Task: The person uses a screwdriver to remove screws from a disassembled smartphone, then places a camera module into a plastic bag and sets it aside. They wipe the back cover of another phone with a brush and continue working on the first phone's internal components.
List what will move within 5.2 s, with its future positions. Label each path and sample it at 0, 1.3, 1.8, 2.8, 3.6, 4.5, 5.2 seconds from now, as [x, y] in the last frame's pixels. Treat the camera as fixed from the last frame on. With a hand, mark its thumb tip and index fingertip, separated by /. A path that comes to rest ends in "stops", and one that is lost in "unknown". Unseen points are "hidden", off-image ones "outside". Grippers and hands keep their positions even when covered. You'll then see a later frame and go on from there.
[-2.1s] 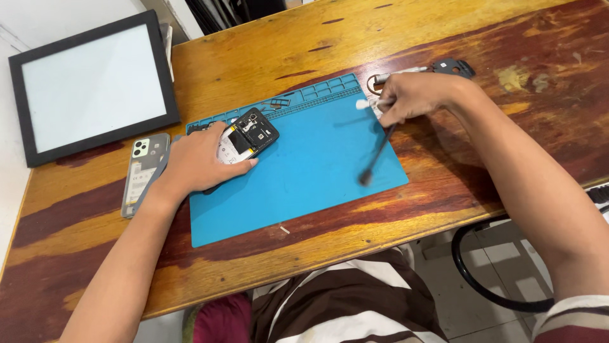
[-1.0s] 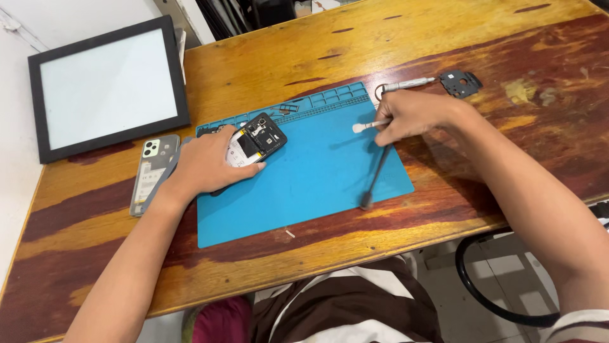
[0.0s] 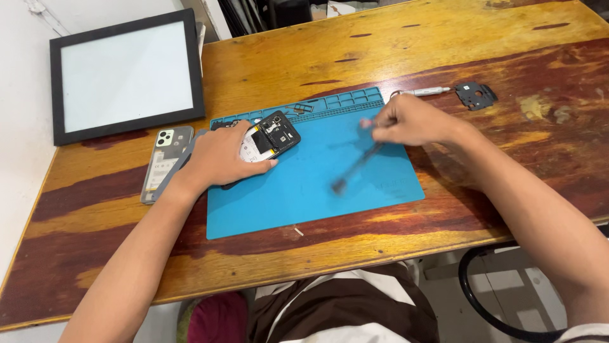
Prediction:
opened black smartphone: [261, 143] [267, 148] [270, 150] [243, 135] [198, 128] [228, 145] [235, 144]
black long-handled brush: [360, 163] [358, 127] [358, 125] [356, 130] stops
slim silver metal tool: [375, 123] [385, 110] [374, 129] [373, 129] [382, 129] stops
silver precision screwdriver: [425, 91] [425, 91] [425, 91] [425, 91] [414, 98] [268, 165] [276, 148]
left hand: [272, 166]/[248, 131] [276, 174]/[257, 126] [281, 177]/[260, 133] [245, 124]/[256, 112] [200, 124]/[212, 99] [221, 147]/[249, 112] [228, 149]/[256, 115]
right hand: [374, 136]/[395, 144] [376, 117]/[391, 115] [369, 142]/[381, 113] [374, 140]/[374, 121] [424, 107]/[419, 90] [289, 171]/[288, 157] [297, 155]/[298, 140]

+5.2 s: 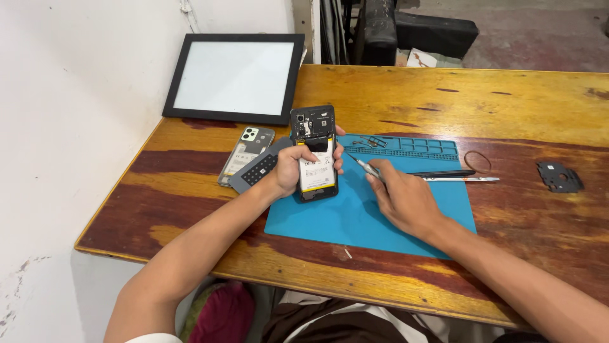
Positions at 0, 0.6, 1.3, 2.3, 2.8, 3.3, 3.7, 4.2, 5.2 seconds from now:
silver precision screwdriver: [367, 169] [368, 195] [358, 192] [356, 191] [352, 190] [357, 191] [360, 191] [359, 189] [367, 189]
right hand: [369, 178]/[372, 165] [362, 202]/[358, 188] [356, 193]/[376, 200] [348, 198]/[367, 193] [354, 195]/[362, 187] [347, 203]/[368, 186] [349, 196]/[369, 188] [350, 193]/[368, 187] [364, 197]/[374, 192]

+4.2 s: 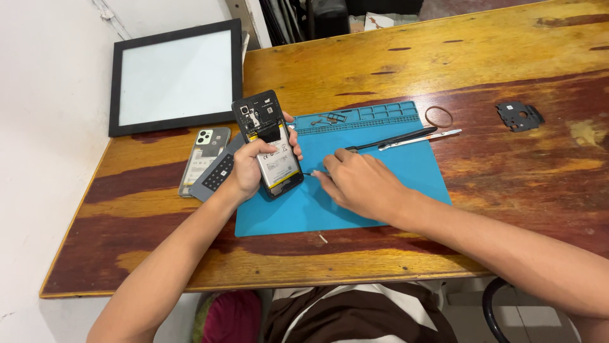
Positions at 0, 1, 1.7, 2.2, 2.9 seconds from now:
right hand: [314, 179]/[331, 170] [328, 181]/[338, 173] [323, 185]/[332, 177] stops

